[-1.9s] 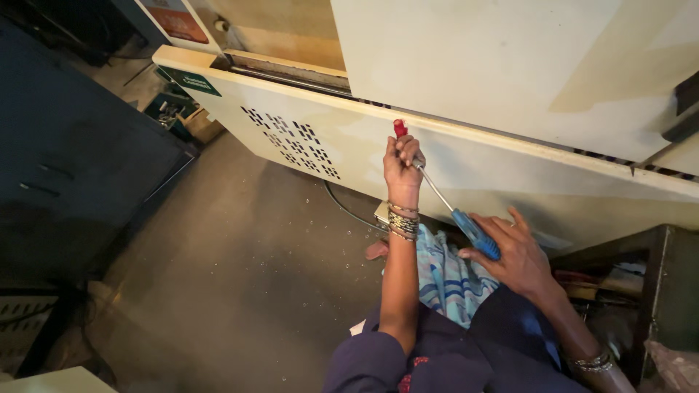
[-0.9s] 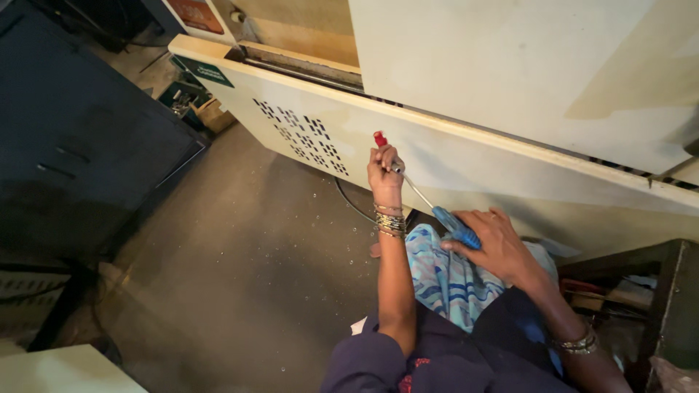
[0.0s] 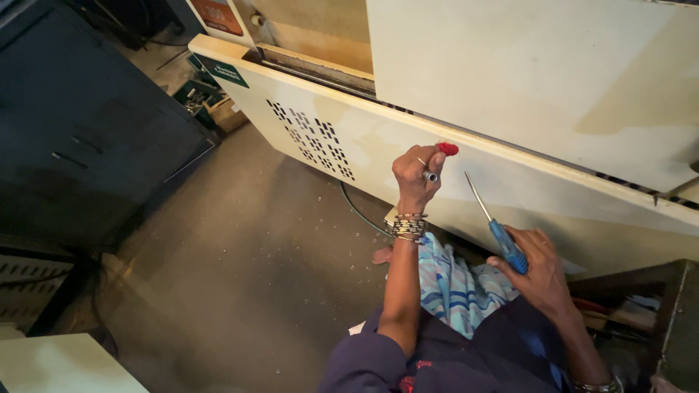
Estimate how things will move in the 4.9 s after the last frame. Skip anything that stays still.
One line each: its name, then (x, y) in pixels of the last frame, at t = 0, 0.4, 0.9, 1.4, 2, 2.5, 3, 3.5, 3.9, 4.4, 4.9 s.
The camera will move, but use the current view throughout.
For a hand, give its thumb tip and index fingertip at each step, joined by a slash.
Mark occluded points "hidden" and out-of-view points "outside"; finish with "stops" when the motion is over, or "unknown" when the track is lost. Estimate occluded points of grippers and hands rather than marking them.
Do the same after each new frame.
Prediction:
blue air blow gun: (505, 243) (497, 263) (484, 258) (493, 253) (489, 241) (483, 241) (487, 238) (536, 262) outside hidden hidden
short steel tube: (429, 176) (428, 180) (423, 166) (431, 172) (422, 156) (434, 172) (441, 178) (458, 177) (469, 157) (526, 144) (543, 136)
left hand: (444, 147)/(445, 149) (445, 155)/(447, 151) (402, 140)/(435, 140) (413, 141)/(429, 132) (395, 142)/(404, 129) (411, 142)/(428, 145) (427, 141)/(444, 142) (443, 154)/(458, 157) (458, 133)/(472, 133) (506, 120)/(542, 108) (560, 123)/(570, 108)
right hand: (489, 261)/(504, 228) (479, 285)/(493, 243) (471, 279)/(487, 239) (476, 270)/(491, 244) (474, 256)/(490, 234) (471, 257)/(485, 233) (474, 254)/(487, 236) (527, 277)/(549, 253) outside unknown

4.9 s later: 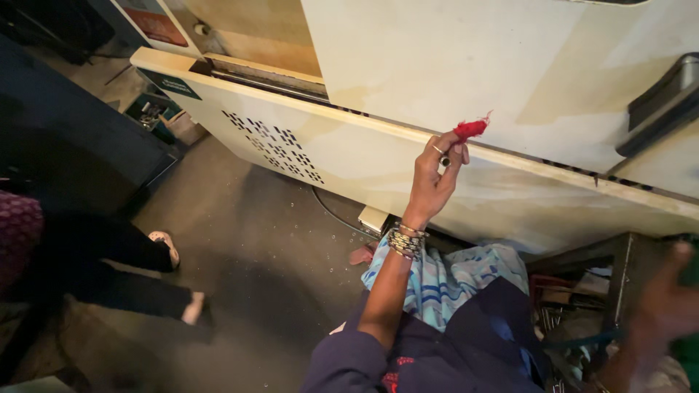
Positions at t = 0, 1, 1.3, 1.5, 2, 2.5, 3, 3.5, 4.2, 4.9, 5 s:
short steel tube: (446, 160) (543, 247) (555, 241) (604, 245) outside outside hidden hidden hidden hidden hidden
cream sliding machine door with window: (481, 68) (481, 68) (481, 68) (481, 68) (481, 68) (563, 36) (551, 20) outside outside outside outside
left hand: (460, 146)/(468, 129) (578, 253)/(585, 223) (583, 257)/(595, 212) (572, 251)/(587, 197) outside/(694, 36) outside outside outside outside outside outside

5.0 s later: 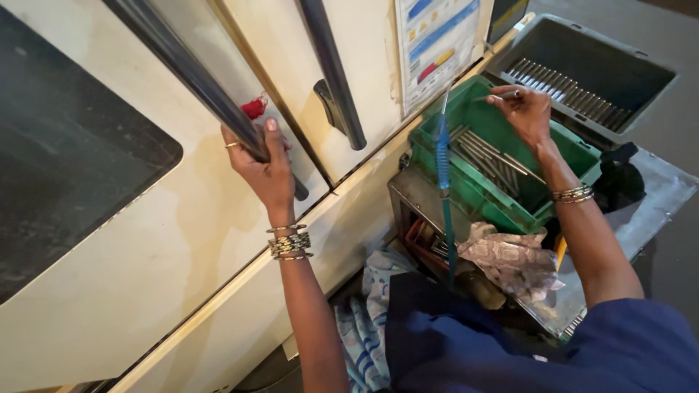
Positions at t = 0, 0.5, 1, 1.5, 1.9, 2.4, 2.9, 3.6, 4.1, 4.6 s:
short steel tube: (509, 96) (506, 90) (497, 93) (497, 94) (499, 92) (502, 91) (505, 89) (484, 97) stops
cream sliding machine door with window: (147, 191) (145, 190) (143, 188) (141, 185) (121, 219) (103, 216) (101, 202) (123, 193) (137, 182) (138, 181)
left hand: (272, 119)/(255, 111) (269, 118)/(253, 118) (264, 122)/(248, 123) (270, 120)/(245, 112) (284, 102)/(262, 91) (281, 103)/(257, 92) (270, 111)/(254, 106) (265, 115)/(246, 107) (263, 113)/(245, 104) (261, 111)/(247, 104)
right hand: (491, 100)/(496, 93) (514, 77)/(507, 84) (483, 95)/(490, 89) (490, 97)/(486, 93) unknown

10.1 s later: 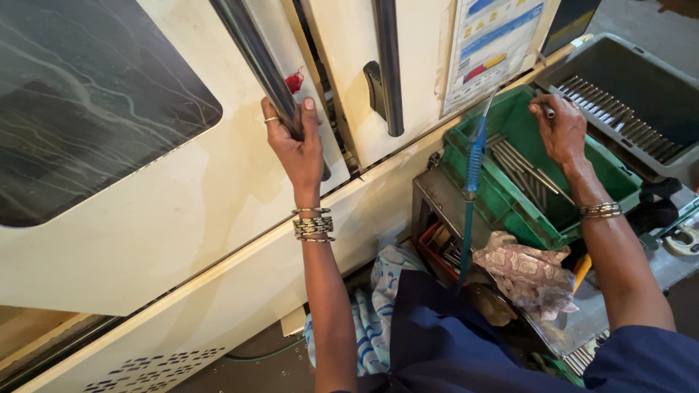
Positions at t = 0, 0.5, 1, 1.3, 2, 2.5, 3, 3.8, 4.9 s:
cream sliding machine door with window: (167, 152) (166, 150) (163, 151) (163, 151) (165, 146) (164, 147) (164, 147) (163, 149) (116, 170)
left hand: (308, 99)/(294, 88) (309, 98)/(295, 87) (307, 97)/(292, 87) (304, 98)/(289, 88) (305, 96)/(292, 90) (307, 94)/(293, 90) (307, 94)/(289, 82) (302, 96)/(288, 90) (192, 111)/(184, 118)
right hand: (530, 107)/(536, 106) (530, 107)/(536, 107) (530, 104)/(537, 104) (529, 104)/(536, 103) (527, 103)/(534, 102) (532, 103)/(538, 102) (536, 101)/(542, 100) (535, 102)/(541, 102) (539, 95)/(545, 93)

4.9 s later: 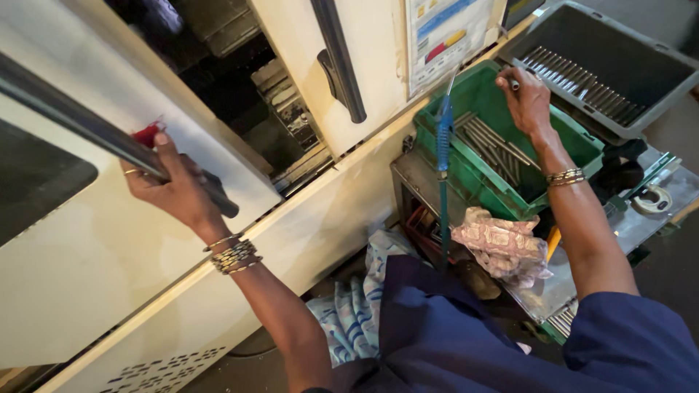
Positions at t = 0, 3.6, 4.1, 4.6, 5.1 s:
short steel tube: (512, 83) hidden (129, 73) (133, 69) (145, 54)
cream sliding machine door with window: (93, 196) outside outside outside outside
left hand: (159, 133)/(152, 139) outside outside outside outside

